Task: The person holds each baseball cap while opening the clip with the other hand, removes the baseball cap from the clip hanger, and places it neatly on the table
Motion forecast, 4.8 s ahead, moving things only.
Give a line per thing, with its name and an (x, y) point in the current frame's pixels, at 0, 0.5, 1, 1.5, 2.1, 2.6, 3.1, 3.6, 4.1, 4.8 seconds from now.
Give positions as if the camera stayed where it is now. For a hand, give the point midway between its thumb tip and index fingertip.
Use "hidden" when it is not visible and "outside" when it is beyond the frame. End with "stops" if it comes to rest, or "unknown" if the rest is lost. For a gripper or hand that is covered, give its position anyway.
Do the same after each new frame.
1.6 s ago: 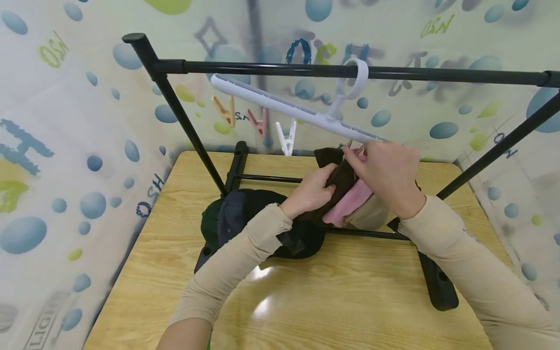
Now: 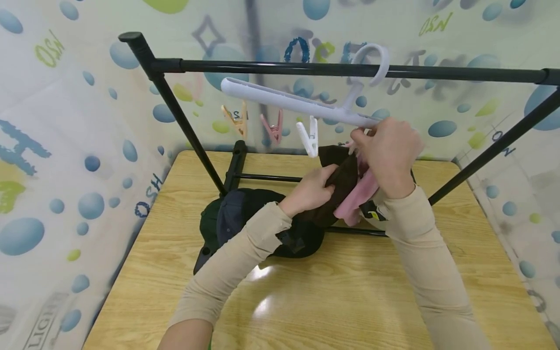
brown baseball cap: (339, 182) (318, 188) (317, 200) (311, 212) (301, 220) (298, 225) (299, 224) (302, 229) stops
white clip hanger: (341, 116) (345, 116) (342, 113) (339, 120) (339, 122) (338, 120) (340, 119) (342, 122) (339, 123) (318, 122)
left hand: (334, 179) (315, 171) (314, 178) (298, 188) (272, 208) (265, 220) (258, 215) (269, 207) (284, 202) (322, 187)
right hand: (366, 137) (369, 134) (370, 137) (368, 144) (389, 149) (402, 150) (412, 159) (430, 153) (432, 153) (413, 147)

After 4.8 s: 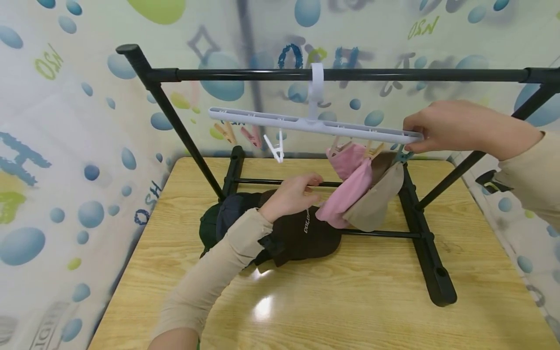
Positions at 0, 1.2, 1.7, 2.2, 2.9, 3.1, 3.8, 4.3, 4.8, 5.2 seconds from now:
pink baseball cap: (349, 184) (345, 197) (342, 201) (341, 208) (340, 210) (340, 210) (342, 210) (345, 217) (324, 214) (320, 220)
white clip hanger: (312, 125) (305, 129) (303, 130) (299, 131) (299, 132) (298, 132) (305, 133) (319, 129) (328, 129) (328, 129)
left hand: (318, 189) (346, 188) (343, 192) (348, 188) (346, 191) (345, 192) (348, 192) (339, 192) (312, 187) (297, 197)
right hand: (404, 147) (396, 142) (389, 147) (388, 157) (365, 154) (363, 152) (364, 147) (383, 139) (393, 139) (392, 140)

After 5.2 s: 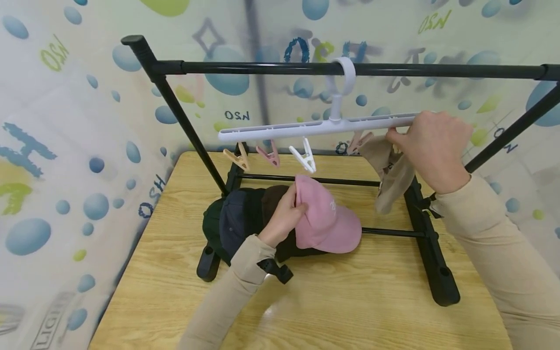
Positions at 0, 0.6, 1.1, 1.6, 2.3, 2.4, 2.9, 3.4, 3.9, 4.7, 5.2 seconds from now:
pink baseball cap: (325, 218) (318, 221) (318, 221) (317, 223) (316, 223) (315, 223) (303, 207) stops
beige baseball cap: (391, 173) (391, 173) (391, 173) (391, 173) (391, 173) (391, 173) (391, 173) (391, 173) (373, 190) (366, 194) (367, 197)
white clip hanger: (334, 125) (344, 123) (348, 122) (359, 116) (364, 114) (360, 115) (340, 118) (317, 119) (308, 120) (299, 122) (301, 121)
left hand: (301, 194) (290, 217) (290, 216) (279, 214) (279, 198) (281, 197) (299, 192) (326, 190) (360, 191) (369, 203) (373, 200)
right hand: (400, 138) (408, 142) (402, 134) (409, 145) (419, 157) (419, 155) (407, 147) (392, 140) (380, 138) (371, 144) (393, 157)

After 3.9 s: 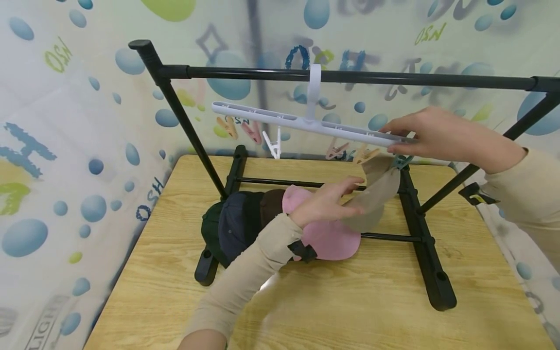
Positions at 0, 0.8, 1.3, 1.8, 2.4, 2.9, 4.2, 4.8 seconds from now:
beige baseball cap: (376, 193) (368, 197) (369, 199) (368, 200) (366, 203) (367, 207) (357, 218) (350, 220)
left hand: (359, 195) (368, 206) (371, 204) (371, 206) (369, 210) (368, 214) (353, 205) (341, 206)
right hand: (380, 143) (371, 149) (391, 162) (387, 164) (390, 166) (393, 169) (403, 151) (408, 146)

